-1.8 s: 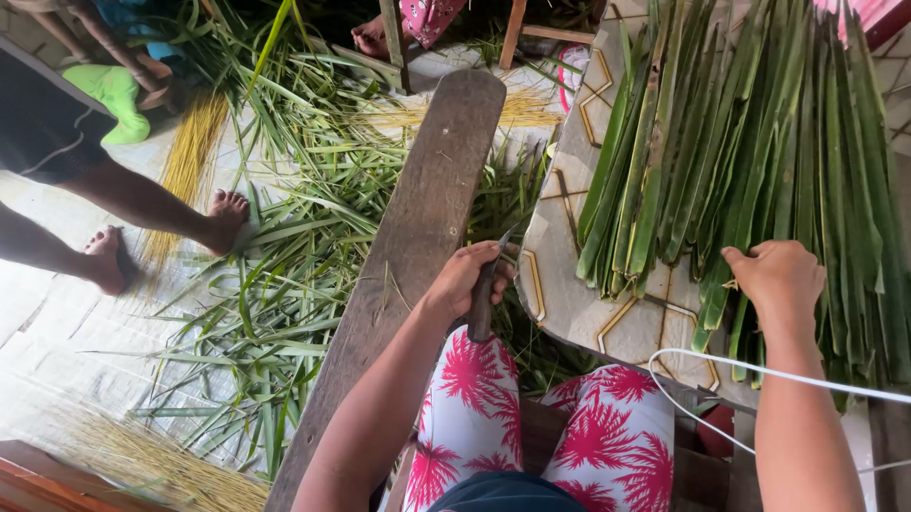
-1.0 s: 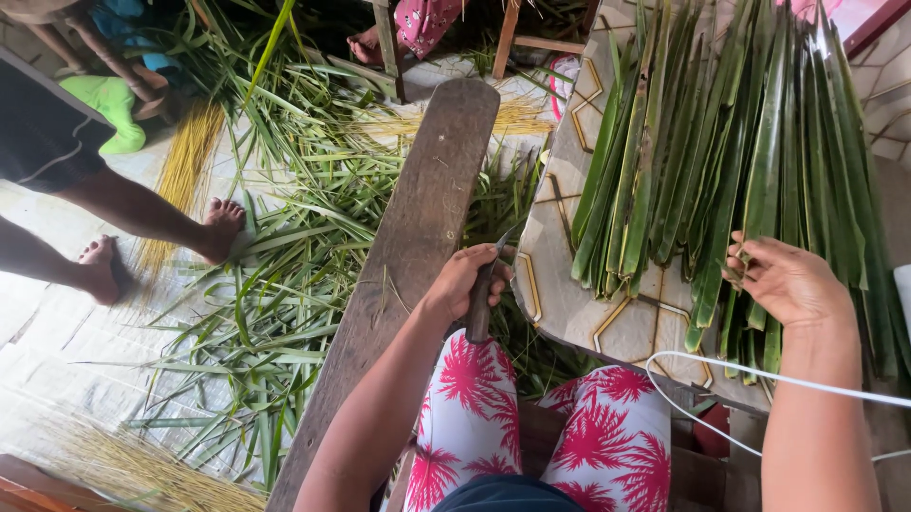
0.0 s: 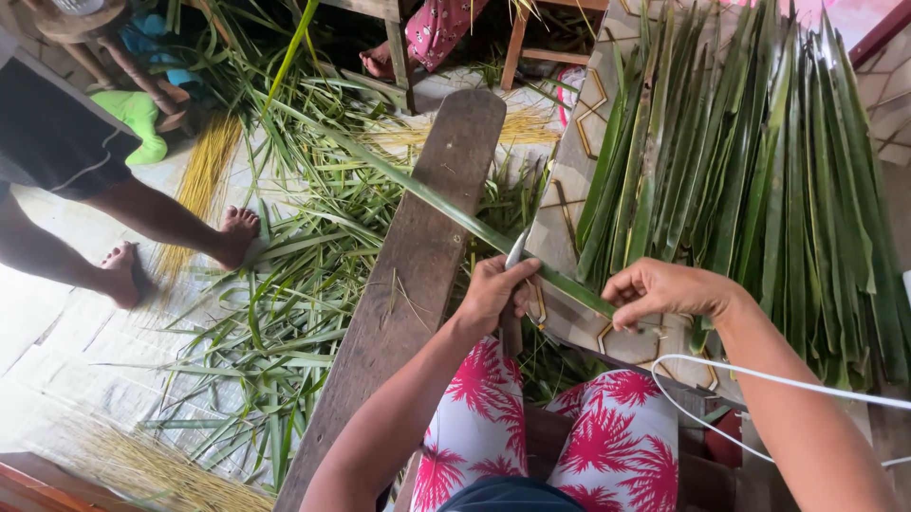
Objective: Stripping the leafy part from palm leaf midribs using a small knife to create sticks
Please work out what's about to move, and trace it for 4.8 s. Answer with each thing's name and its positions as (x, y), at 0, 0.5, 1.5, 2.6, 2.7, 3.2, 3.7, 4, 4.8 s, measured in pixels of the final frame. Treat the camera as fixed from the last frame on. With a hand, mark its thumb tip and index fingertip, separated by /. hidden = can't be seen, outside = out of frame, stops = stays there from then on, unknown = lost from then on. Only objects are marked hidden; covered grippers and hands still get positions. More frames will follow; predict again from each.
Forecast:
small knife with dark handle: (510, 289) (481, 272) (474, 267) (478, 265) (478, 266) (477, 267) (476, 266) (475, 263) (496, 290)
palm leaf with thin midrib: (444, 208) (423, 207) (454, 200) (480, 174) (494, 169) (485, 166) (469, 161) (436, 159) (440, 180)
left hand: (535, 264)/(529, 273) (493, 245)/(500, 246) (492, 236)/(488, 241) (489, 233)/(490, 240) (493, 236)/(495, 241) (490, 232)/(494, 231) (487, 229)/(489, 228) (486, 227)/(485, 232) (501, 246)/(510, 232)
right hand: (619, 328)/(607, 318) (857, 346)/(836, 334) (544, 310)/(538, 310) (517, 319)/(508, 313) (517, 311)/(504, 304) (510, 305)/(501, 307) (535, 283)/(526, 280) (537, 277)/(532, 279) (547, 237)/(546, 237)

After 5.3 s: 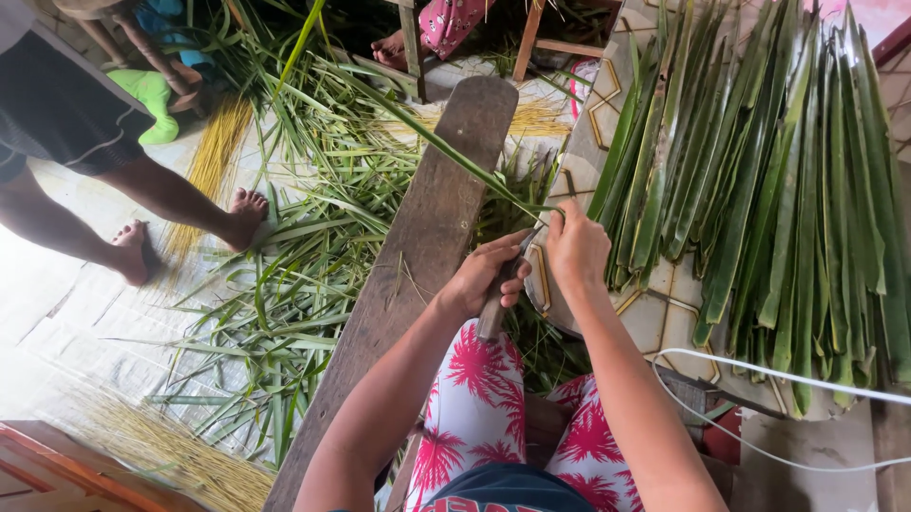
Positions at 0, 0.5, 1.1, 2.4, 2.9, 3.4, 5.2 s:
small knife with dark handle: (504, 282) (499, 285) (500, 288) (487, 283) (480, 286) (448, 266) (419, 226)
palm leaf with thin midrib: (444, 148) (440, 152) (439, 144) (441, 140) (450, 145) (445, 184) (511, 300)
left hand: (516, 248)/(529, 229) (513, 250)/(524, 236) (516, 250)/(522, 241) (503, 246)/(507, 237) (499, 247)/(504, 242) (454, 224)/(467, 220) (422, 185)/(423, 178)
right hand: (554, 217)/(555, 216) (545, 231)/(548, 224) (538, 242)/(546, 243) (520, 247)/(524, 256) (525, 270)/(525, 275) (531, 329)/(539, 332) unknown

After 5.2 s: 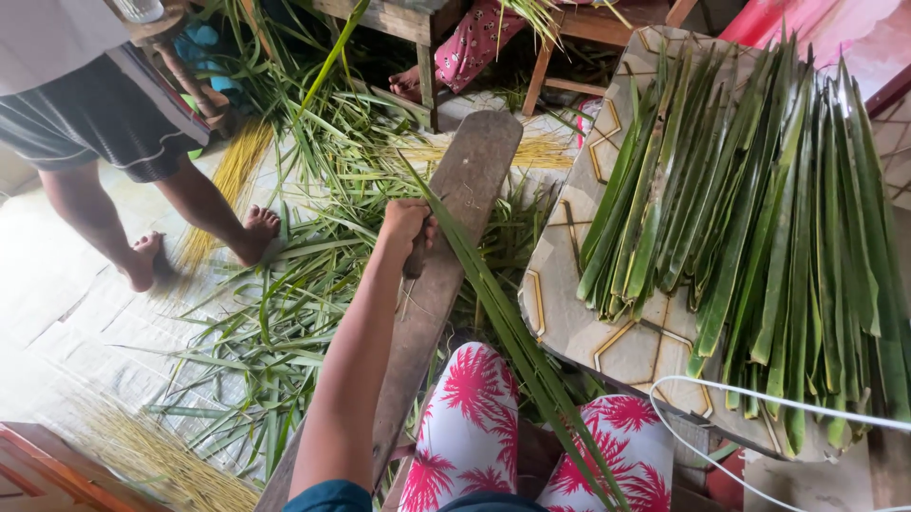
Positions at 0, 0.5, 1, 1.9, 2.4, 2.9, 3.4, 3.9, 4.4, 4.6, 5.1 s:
small knife with dark handle: (420, 245) (393, 212) (419, 264) (479, 332) (477, 335) (481, 336) (482, 332) (486, 338) (479, 335) (478, 333) (470, 320)
palm leaf with thin midrib: (505, 320) (502, 340) (542, 373) (499, 269) (489, 245) (482, 224) (479, 244) (484, 217) (481, 224) (480, 224) (474, 237)
left hand: (425, 206)/(426, 200) (391, 166)/(395, 161) (445, 223)/(453, 221) (505, 320)/(495, 328) (502, 320)/(493, 331) (507, 320)/(499, 329) (500, 297)/(501, 312) (511, 311)/(521, 301) (503, 309)/(515, 300) (501, 308)/(512, 299) (490, 295)/(498, 288)

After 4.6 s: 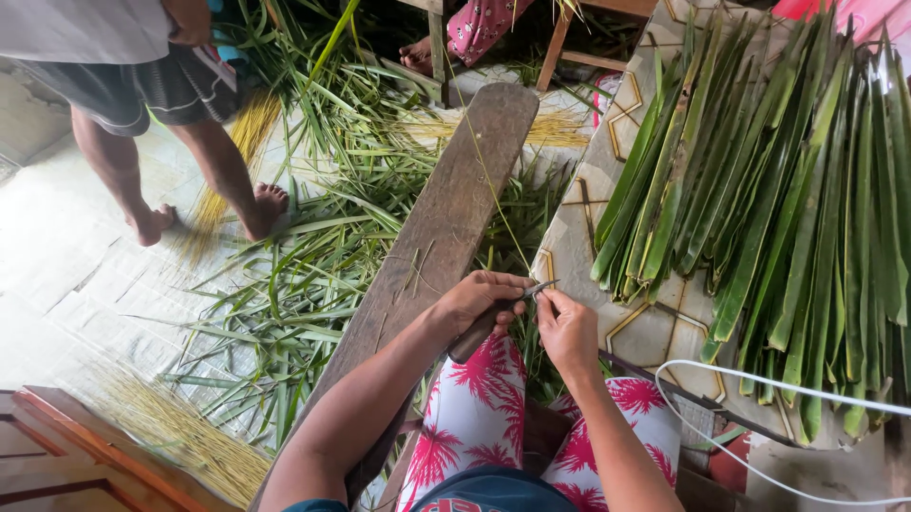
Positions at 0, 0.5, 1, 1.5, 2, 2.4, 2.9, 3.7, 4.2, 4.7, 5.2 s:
small knife with dark handle: (494, 317) (486, 303) (484, 300) (484, 297) (485, 297) (488, 295) (484, 296) (481, 289) (482, 288) (478, 284) (471, 274)
palm leaf with thin midrib: (498, 203) (492, 217) (497, 214) (501, 224) (511, 229) (517, 248) (517, 251) (527, 279) (535, 291) (540, 304) (544, 316)
left hand: (519, 292)/(530, 283) (507, 278)/(516, 271) (505, 275)/(514, 267) (506, 273)/(515, 266) (507, 272)/(517, 267) (506, 268)/(517, 263) (504, 268)/(516, 263) (501, 262)/(512, 256) (502, 263)/(514, 256) (499, 255)/(510, 247) (488, 243)/(499, 237)
right hand: (543, 300)/(532, 302) (539, 304)/(527, 309) (541, 312)/(530, 314) (552, 333)/(544, 329) (562, 375)/(558, 362) (579, 407)/(572, 395) (589, 443)/(583, 432) (616, 495)/(615, 475) outside/(639, 508) outside outside

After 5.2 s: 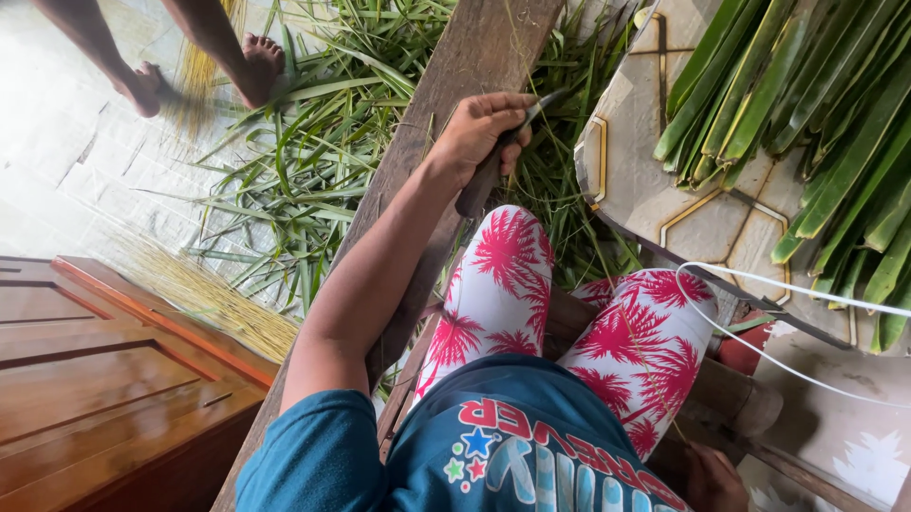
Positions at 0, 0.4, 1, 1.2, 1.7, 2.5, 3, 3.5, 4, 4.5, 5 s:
small knife with dark handle: (498, 154) (491, 144) (494, 161) (502, 164) (502, 163) (477, 147) (457, 122) (508, 177) (516, 188) (527, 197) (530, 201)
palm leaf with thin midrib: (581, 206) (573, 210) (588, 187) (585, 193) (579, 188) (571, 195) (566, 218) (595, 146) (559, 93) (569, 78) (561, 75)
left hand: (522, 112)/(537, 104) (514, 104)/(529, 94) (524, 120)/(541, 113) (534, 128)/(551, 120) (527, 126)/(543, 115) (499, 102)/(511, 91) (466, 74)/(474, 51) (538, 143)/(555, 137) (548, 154)/(561, 145) (562, 165)/(577, 160) (566, 168)/(576, 160)
right hand: (689, 457)/(690, 443) (687, 459)/(688, 444) (677, 433)/(681, 419) (672, 423)/(675, 409) (678, 418)/(683, 404) (682, 436)/(688, 422) (684, 451)/(689, 436) (617, 333)/(623, 314) (591, 222)/(583, 216) (595, 184)/(584, 190) (595, 171)/(584, 182)

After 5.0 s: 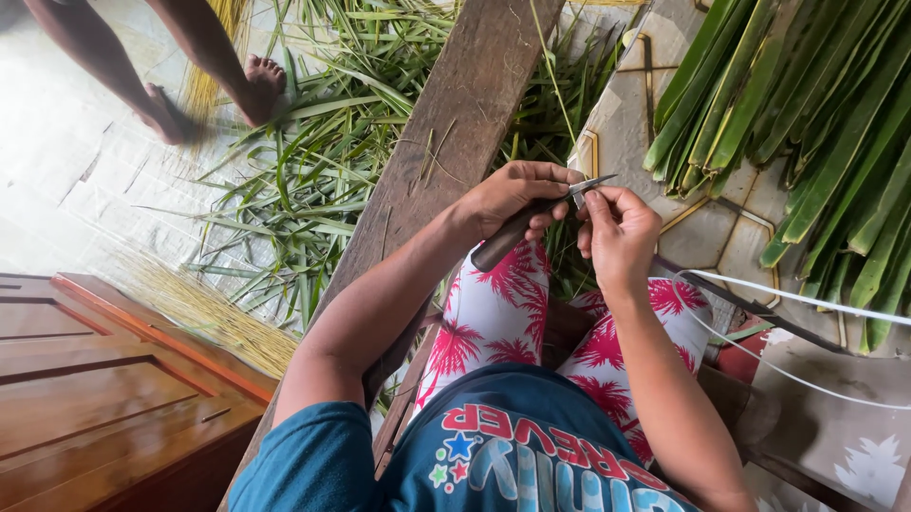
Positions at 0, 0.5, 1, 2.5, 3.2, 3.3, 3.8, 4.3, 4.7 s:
small knife with dark handle: (531, 219) (517, 201) (500, 181) (471, 161) (466, 157) (463, 154) (450, 148) (435, 141) (426, 142)
palm leaf with thin midrib: (559, 100) (548, 100) (533, 112) (539, 182) (558, 219) (559, 219) (557, 235) (571, 264) (603, 245)
left hand: (565, 187)/(575, 179) (550, 166)/(558, 159) (527, 143)/(533, 135) (491, 120)/(503, 111) (482, 116)/(493, 110) (478, 113)/(488, 107) (462, 105)/(472, 97) (443, 96)/(450, 91) (433, 89)/(449, 75)
right hand: (593, 190)/(583, 201) (582, 203)/(573, 204) (580, 233)/(570, 232) (640, 392)/(638, 378) (679, 438)/(680, 425) (683, 442)/(686, 430) (691, 459)/(695, 449) (707, 482)/(706, 479) (697, 476)/(694, 469)

